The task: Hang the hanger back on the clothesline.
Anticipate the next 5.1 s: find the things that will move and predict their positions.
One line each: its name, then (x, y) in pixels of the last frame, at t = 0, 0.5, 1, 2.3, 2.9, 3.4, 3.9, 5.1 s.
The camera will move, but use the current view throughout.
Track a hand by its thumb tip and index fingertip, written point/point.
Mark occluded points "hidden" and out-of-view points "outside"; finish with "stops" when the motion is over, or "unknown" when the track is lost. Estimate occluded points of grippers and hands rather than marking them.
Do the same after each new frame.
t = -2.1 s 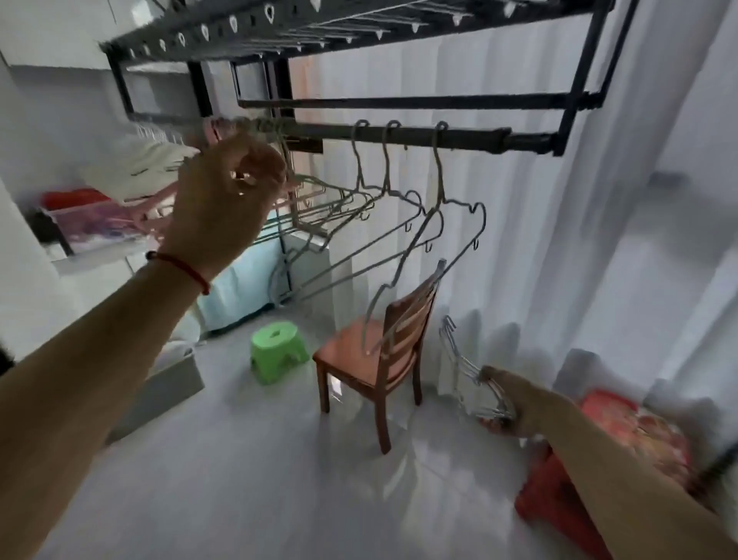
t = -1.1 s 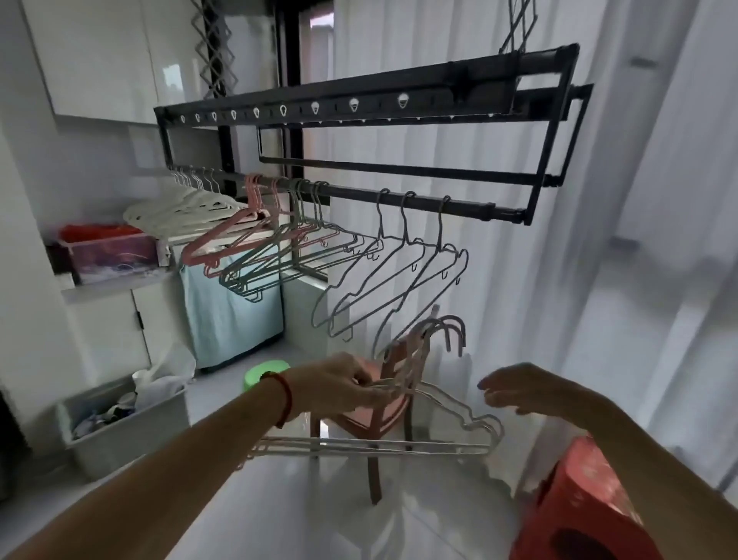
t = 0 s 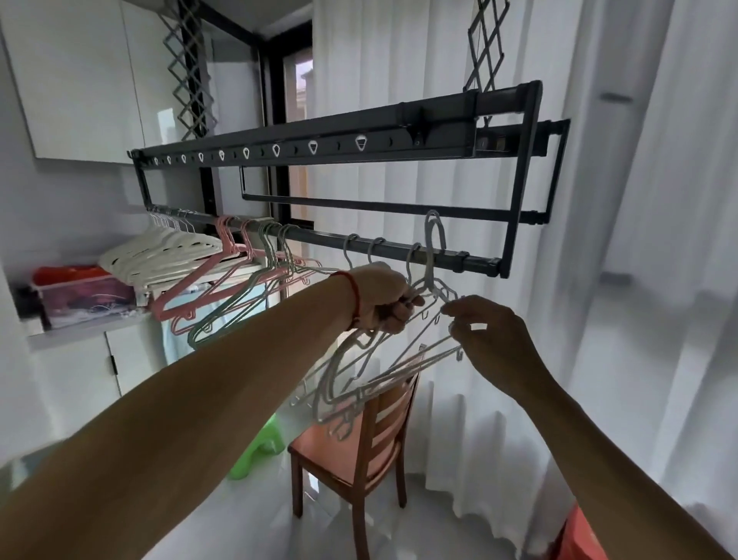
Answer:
bunch of grey hangers: (392, 352) (394, 369) (342, 324) hidden hidden hidden hidden hidden
bunch of white hangers: (159, 254) (159, 254) (159, 254) (138, 248) (169, 254) (175, 255) (174, 258) (177, 262)
left hand: (402, 293)/(417, 303) (404, 334)/(405, 355) (242, 284)/(250, 281) (80, 228)/(88, 220) (137, 215)/(144, 196) (151, 216)/(158, 207) (141, 214)/(154, 205) (143, 216)/(151, 204)
right hand: (456, 322)/(444, 308) (409, 298)/(427, 284) (249, 286)/(251, 264) (147, 214)/(146, 206) (145, 204)/(152, 193) (143, 209)/(156, 209) (140, 210)/(146, 210) (144, 213)/(149, 211)

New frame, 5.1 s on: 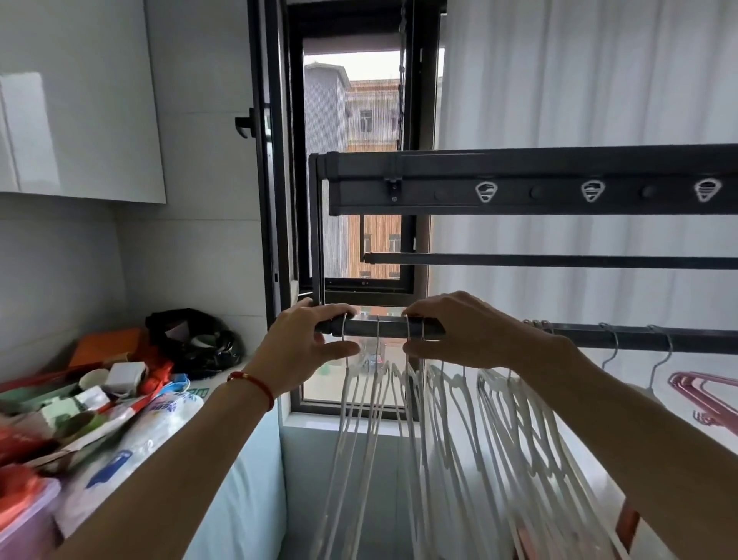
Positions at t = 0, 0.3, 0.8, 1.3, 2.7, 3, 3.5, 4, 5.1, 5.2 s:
bunch of white hangers: (479, 450) (480, 456) (488, 464) (497, 470) (525, 471) (532, 467) (538, 455) (542, 454) (564, 454) (565, 453)
left hand: (358, 348)/(356, 307) (357, 347)/(355, 307) (359, 349)/(359, 308) (358, 350)/(356, 309) (366, 348)/(364, 303) (396, 342)/(362, 286) (473, 336)/(466, 325) (473, 338)/(466, 321) (476, 341)/(469, 330) (476, 340)/(469, 330)
right hand: (402, 343)/(420, 335) (407, 342)/(415, 329) (427, 348)/(430, 327) (439, 349)/(445, 333) (483, 349)/(476, 323) (493, 346)/(485, 319) (505, 343)/(497, 317) (508, 344)/(504, 322) (540, 351)/(533, 326) (543, 352)/(533, 325)

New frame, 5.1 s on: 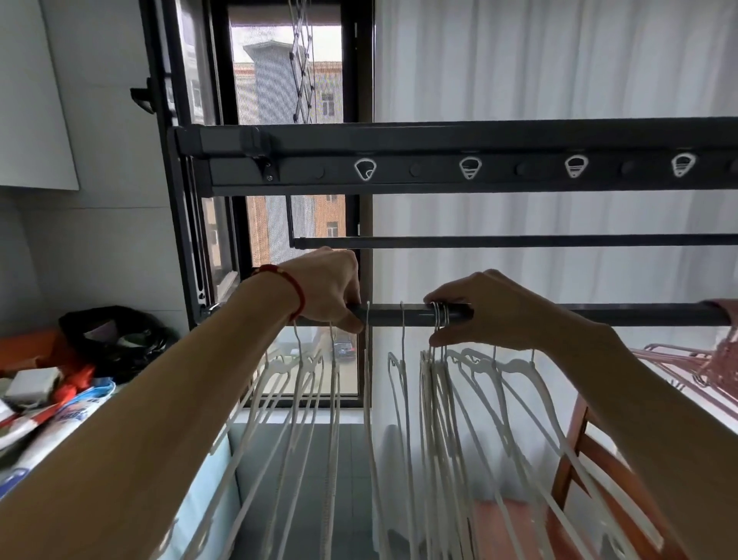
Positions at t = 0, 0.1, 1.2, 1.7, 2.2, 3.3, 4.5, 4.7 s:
bunch of white hangers: (447, 439) (448, 438) (481, 443) (490, 444) (498, 445) (526, 453) (556, 459) (561, 452)
left hand: (366, 328)/(362, 318) (366, 328)/(362, 317) (367, 332)/(361, 320) (367, 331)/(360, 317) (364, 331)/(358, 318) (366, 333)/(362, 318) (367, 336)/(361, 317) (432, 323)/(415, 266)
right hand: (427, 335)/(428, 310) (428, 337)/(429, 309) (463, 338)/(448, 301) (465, 336)/(451, 295) (480, 336)/(465, 301) (506, 340)/(493, 303) (535, 339)/(521, 304) (537, 338)/(525, 305)

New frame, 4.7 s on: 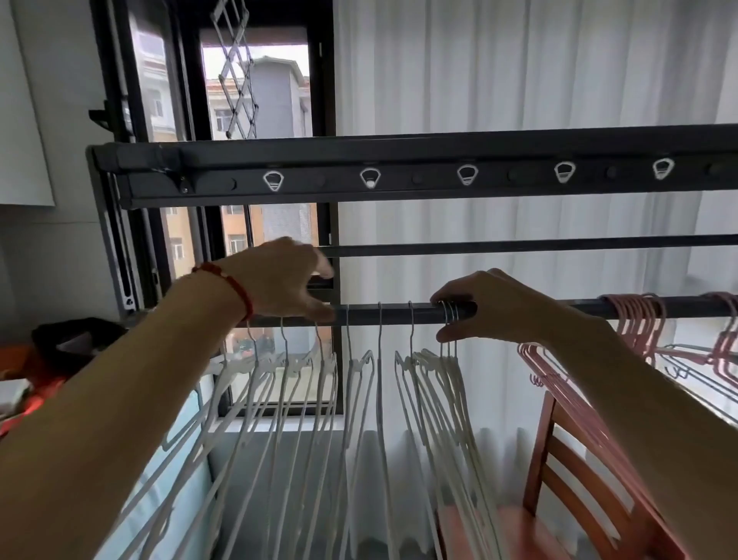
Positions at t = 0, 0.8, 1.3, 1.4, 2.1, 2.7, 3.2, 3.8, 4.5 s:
bunch of white hangers: (450, 439) (464, 430) (447, 428) (446, 430) (469, 444) (471, 447) (478, 450) (438, 450) (438, 450)
bunch of pink hangers: (600, 410) (600, 410) (600, 410) (600, 410) (600, 410) (600, 410) (600, 410) (600, 410) outside
left hand: (330, 321)/(325, 270) (432, 318)/(425, 312) (425, 320)/(421, 311) (425, 318)/(419, 311) (419, 323)/(411, 314) (418, 323)/(409, 314) (417, 324)/(410, 315) (427, 328)/(412, 294) (544, 324)/(530, 277)
right hand: (434, 334)/(431, 304) (449, 330)/(450, 310) (433, 332)/(426, 301) (434, 334)/(427, 297) (458, 330)/(451, 304) (472, 333)/(466, 307) (487, 334)/(478, 306) (540, 318)/(530, 282) (610, 336)/(592, 293)

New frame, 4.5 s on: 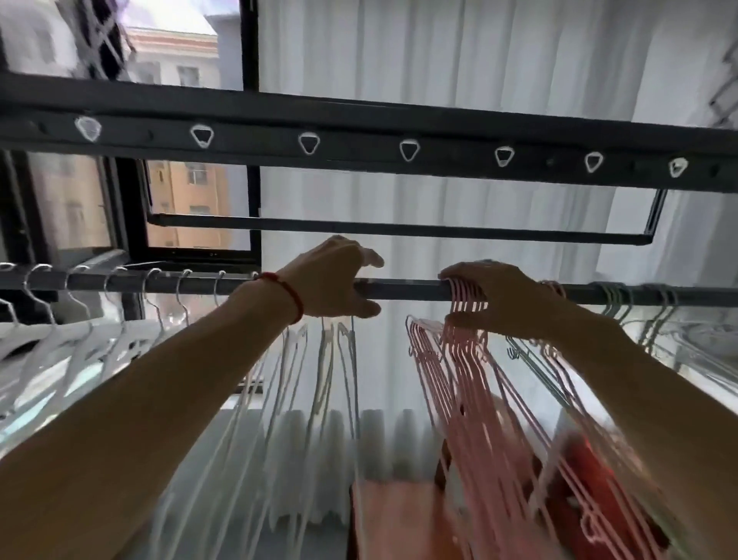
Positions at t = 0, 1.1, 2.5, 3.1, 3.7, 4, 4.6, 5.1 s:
bunch of pink hangers: (484, 421) (443, 412) (484, 415) (468, 411) (470, 416) (483, 419) (501, 427) (551, 431)
left hand: (379, 304)/(381, 257) (318, 292)/(317, 288) (333, 296)/(333, 288) (323, 296)/(323, 287) (326, 294)/(324, 287) stops
right hand: (444, 319)/(441, 277) (362, 316)/(376, 294) (438, 316)/(434, 285) (404, 315)/(408, 291) (427, 320)/(418, 277) (443, 320)/(437, 284) (445, 317)/(440, 284) (462, 315)/(453, 286)

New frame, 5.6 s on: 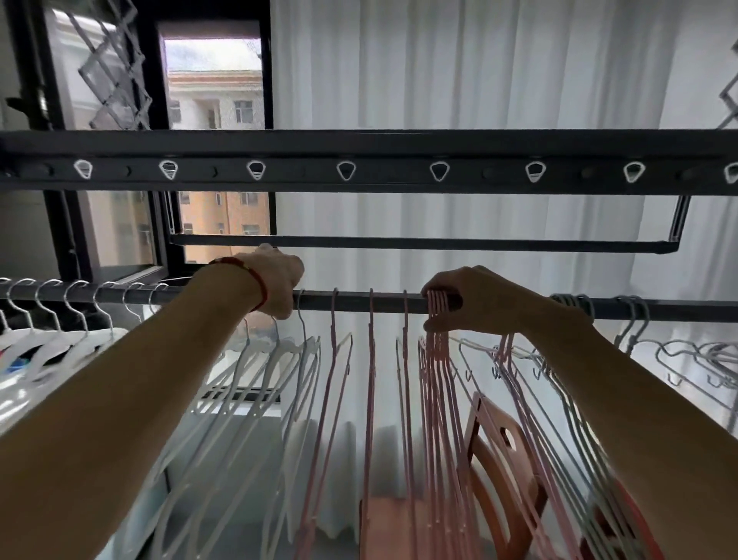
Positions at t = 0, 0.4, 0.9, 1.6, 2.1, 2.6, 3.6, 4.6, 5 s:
bunch of pink hangers: (444, 427) (445, 426) (463, 431) (465, 438) (461, 427) (489, 424) (482, 427) (519, 428) (533, 431)
left hand: (285, 309)/(286, 296) (402, 316)/(392, 304) (402, 313)/(401, 301) (393, 312)/(393, 302) (422, 316)/(414, 281) (438, 306)/(431, 299) (417, 306)/(415, 295) stops
right hand: (423, 324)/(424, 297) (427, 325)/(427, 300) (437, 327)/(436, 301) (443, 330)/(437, 302) (447, 315)/(435, 291) (468, 317)/(460, 300) (471, 322)/(462, 296) (508, 323)/(490, 297) (520, 326)/(503, 296)

